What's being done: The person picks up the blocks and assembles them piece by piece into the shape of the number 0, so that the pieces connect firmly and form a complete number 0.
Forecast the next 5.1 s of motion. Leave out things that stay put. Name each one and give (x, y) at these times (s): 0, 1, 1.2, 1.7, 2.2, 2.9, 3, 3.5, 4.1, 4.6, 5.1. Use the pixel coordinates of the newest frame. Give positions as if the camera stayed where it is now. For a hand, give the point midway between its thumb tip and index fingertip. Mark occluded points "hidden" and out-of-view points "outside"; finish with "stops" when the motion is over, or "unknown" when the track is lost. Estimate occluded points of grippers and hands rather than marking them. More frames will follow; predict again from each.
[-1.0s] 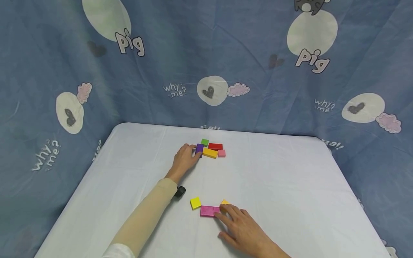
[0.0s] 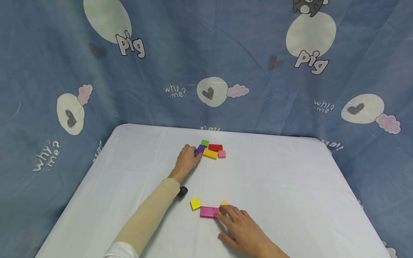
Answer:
purple rectangular block: (200, 150) (201, 152) (199, 153) (197, 155) (198, 155) (197, 159) (197, 161) (193, 168) (194, 177) (196, 183) (196, 185)
left hand: (193, 152) (193, 150) (193, 150) (192, 150) (192, 151) (191, 154) (191, 156) (187, 163) (187, 172) (190, 176) (191, 179)

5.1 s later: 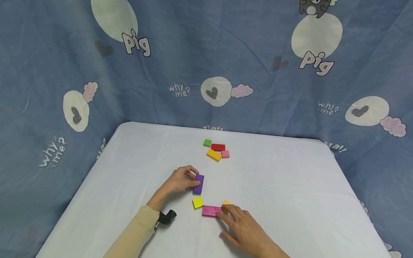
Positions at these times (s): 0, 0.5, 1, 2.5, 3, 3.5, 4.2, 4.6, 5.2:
left hand: (194, 178) (193, 180) (193, 179) (193, 182) (188, 185) (190, 210) (190, 222) (192, 218) (193, 217)

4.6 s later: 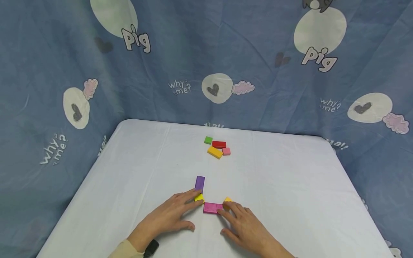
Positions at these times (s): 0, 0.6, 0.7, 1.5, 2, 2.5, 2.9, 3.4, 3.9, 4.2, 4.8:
right hand: (213, 220) (213, 219) (213, 218) (220, 176) (213, 166) (210, 158) (209, 155) (208, 156) (209, 156) (210, 157) (208, 160)

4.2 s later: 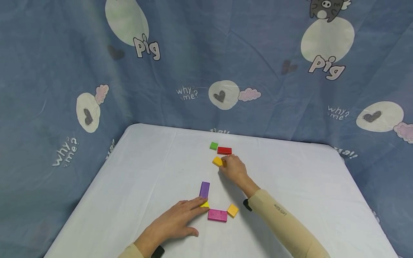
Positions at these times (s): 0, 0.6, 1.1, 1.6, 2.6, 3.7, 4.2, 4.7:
long orange-yellow rectangular block: (218, 163) (218, 165) (217, 165) (220, 166) (233, 170) (236, 180) (234, 186) (234, 190)
right hand: (215, 163) (213, 166) (211, 164) (212, 165) (225, 166) (231, 173) (228, 179) (227, 183)

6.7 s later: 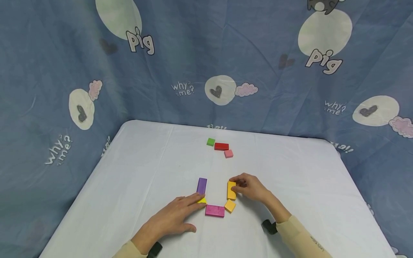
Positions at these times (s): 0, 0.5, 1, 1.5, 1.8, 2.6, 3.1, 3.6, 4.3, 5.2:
right hand: (225, 185) (224, 185) (226, 170) (226, 155) (224, 153) (222, 152) (223, 155) (223, 154) (223, 155) (223, 158)

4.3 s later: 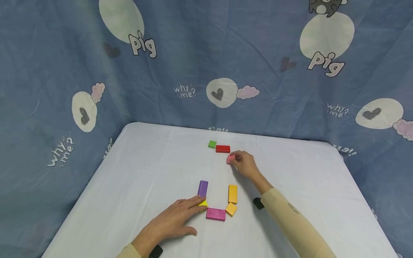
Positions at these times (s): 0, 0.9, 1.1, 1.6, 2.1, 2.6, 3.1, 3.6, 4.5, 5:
small light pink square block: (230, 160) (230, 163) (230, 166) (229, 172) (230, 175) (230, 176) (230, 176) (230, 178) stops
right hand: (224, 157) (224, 161) (224, 163) (224, 169) (224, 171) (224, 173) (223, 173) (223, 174) (223, 176) (230, 183)

